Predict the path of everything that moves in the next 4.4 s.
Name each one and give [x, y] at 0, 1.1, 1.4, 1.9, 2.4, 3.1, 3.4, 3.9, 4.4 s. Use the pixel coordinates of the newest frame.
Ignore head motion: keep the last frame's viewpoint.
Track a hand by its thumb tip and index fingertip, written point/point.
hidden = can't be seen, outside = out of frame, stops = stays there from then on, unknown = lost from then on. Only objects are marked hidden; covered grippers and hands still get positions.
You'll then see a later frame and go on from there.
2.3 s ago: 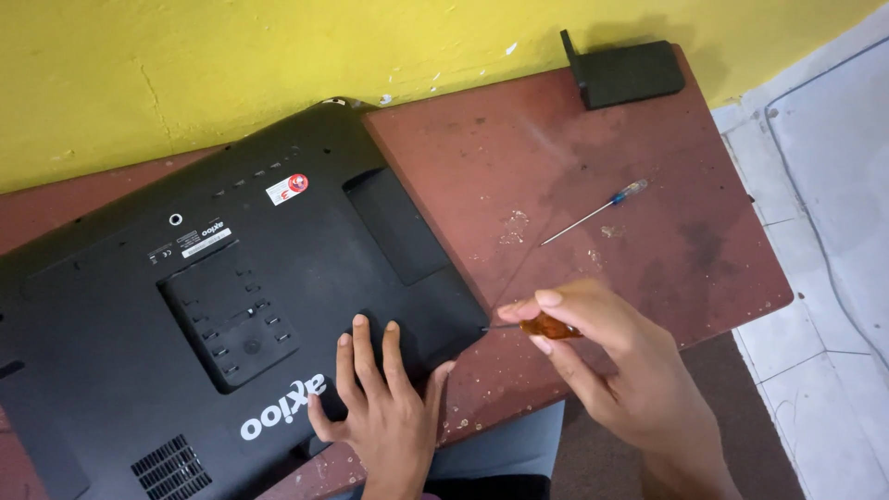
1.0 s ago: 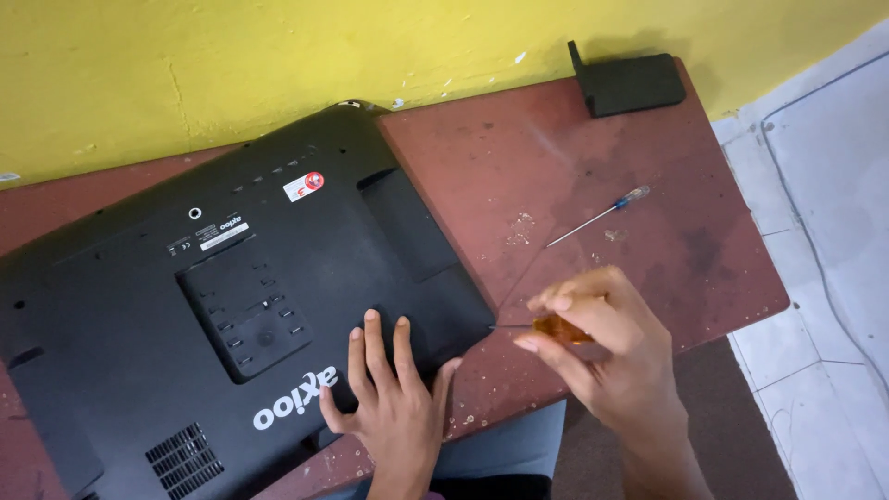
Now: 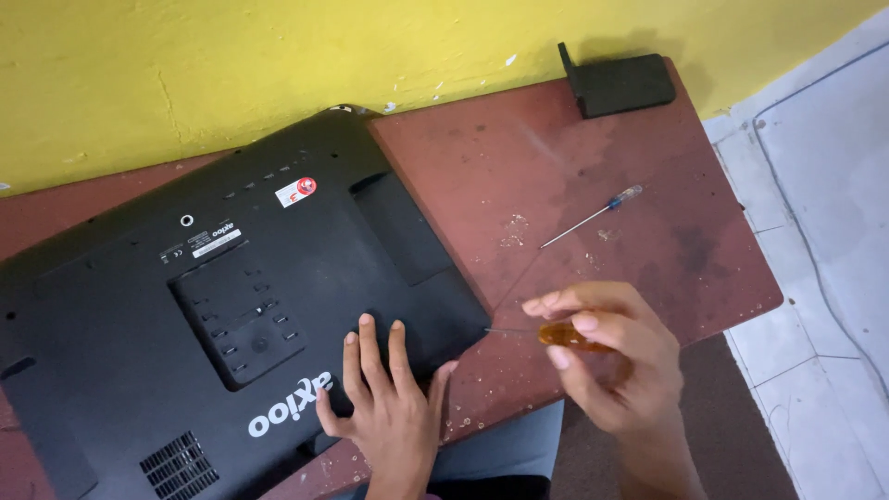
right hand: [556, 347]/[578, 326] [565, 348]/[584, 311] [528, 342]/[559, 322] [548, 346]/[573, 316] [575, 336]/[600, 282] [559, 349]/[569, 298] [522, 355]/[567, 313] [558, 341]/[588, 285] [531, 342]/[552, 291]

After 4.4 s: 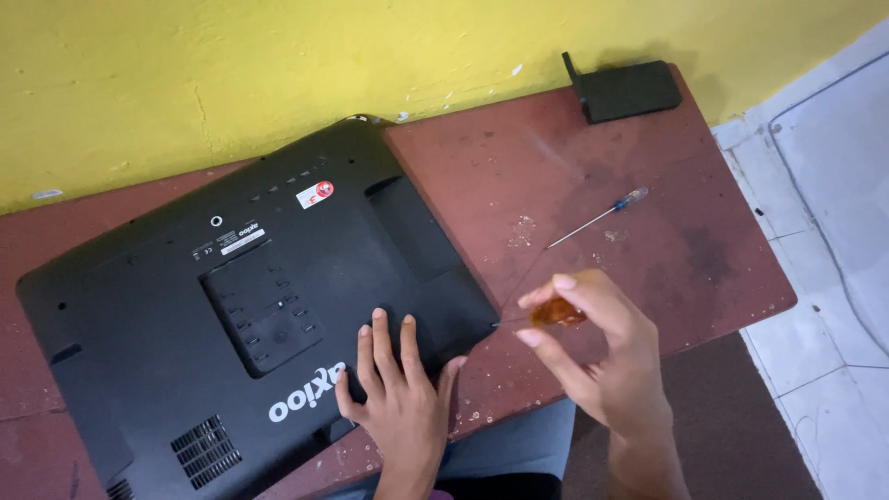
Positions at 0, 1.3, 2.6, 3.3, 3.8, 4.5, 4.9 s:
orange-handled screwdriver: [540, 315] [546, 319] [542, 322] [541, 330] [540, 335] [544, 326] [540, 322]
right hand: [529, 329]/[547, 279] [534, 330]/[557, 295] [533, 333]/[551, 299] [527, 344]/[550, 303] [530, 352]/[557, 316] [545, 345]/[569, 300] [541, 342]/[565, 297]

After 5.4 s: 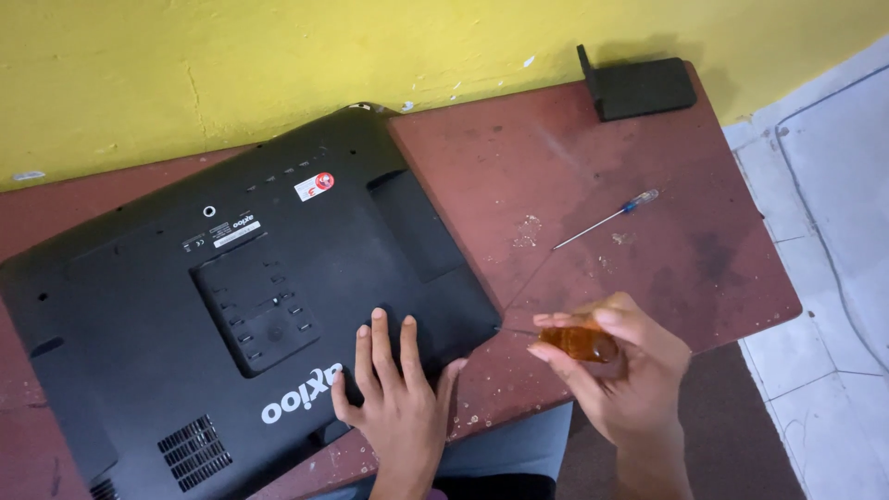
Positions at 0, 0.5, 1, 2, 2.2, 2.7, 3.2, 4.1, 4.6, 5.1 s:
black Axioo all-in-one computer: [257, 303] [257, 303] [257, 303] [257, 303] [257, 303] [262, 311] [244, 349] [235, 366] stops
orange-handled screwdriver: [551, 336] [536, 330] [548, 325] [573, 320] [583, 341] [767, 347] [761, 211] [739, 206] [712, 216] [654, 250]
left hand: [463, 355]/[407, 322] [461, 353]/[407, 322] [459, 353]/[407, 322] [460, 355]/[405, 321] [462, 357]/[406, 325] [506, 352]/[467, 273] [501, 438]/[464, 342] [504, 480]/[466, 388] [447, 437]/[427, 392] [379, 392]/[387, 374]
right hand: [541, 354]/[591, 317] [559, 348]/[566, 314] [539, 343]/[587, 305] [547, 329]/[617, 286] [562, 342]/[630, 312] [792, 352]/outside [795, 211]/[862, 219] [773, 203]/[829, 210] [755, 216]/[813, 217] [707, 249]/[776, 232]

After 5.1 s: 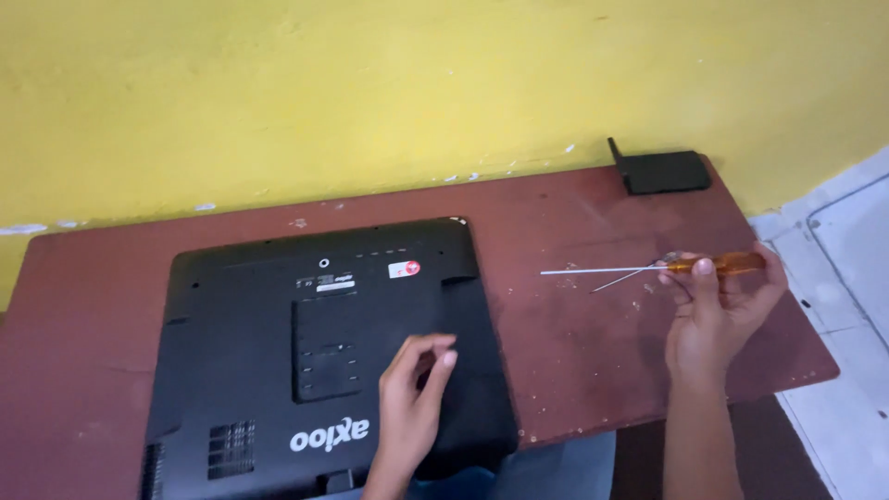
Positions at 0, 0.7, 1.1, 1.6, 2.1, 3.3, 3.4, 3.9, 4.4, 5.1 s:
orange-handled screwdriver: [664, 267] [612, 306] [615, 312] [626, 326] [622, 348] [573, 273] [567, 271] [557, 270] [548, 275] [560, 271]
left hand: [449, 354]/[455, 343] [456, 353]/[472, 339] [461, 361]/[470, 357] [461, 362]/[461, 359] [456, 373]/[460, 373] [490, 369]/[429, 311] [489, 367]/[428, 309] stops
right hand: [703, 262]/[755, 252] [649, 294]/[699, 262] [654, 299]/[706, 267] [663, 315]/[735, 291] [663, 334]/[709, 319] [584, 269]/[632, 228] [577, 268]/[622, 228] [567, 267]/[608, 225] [554, 278]/[590, 233] [571, 271]/[608, 229]

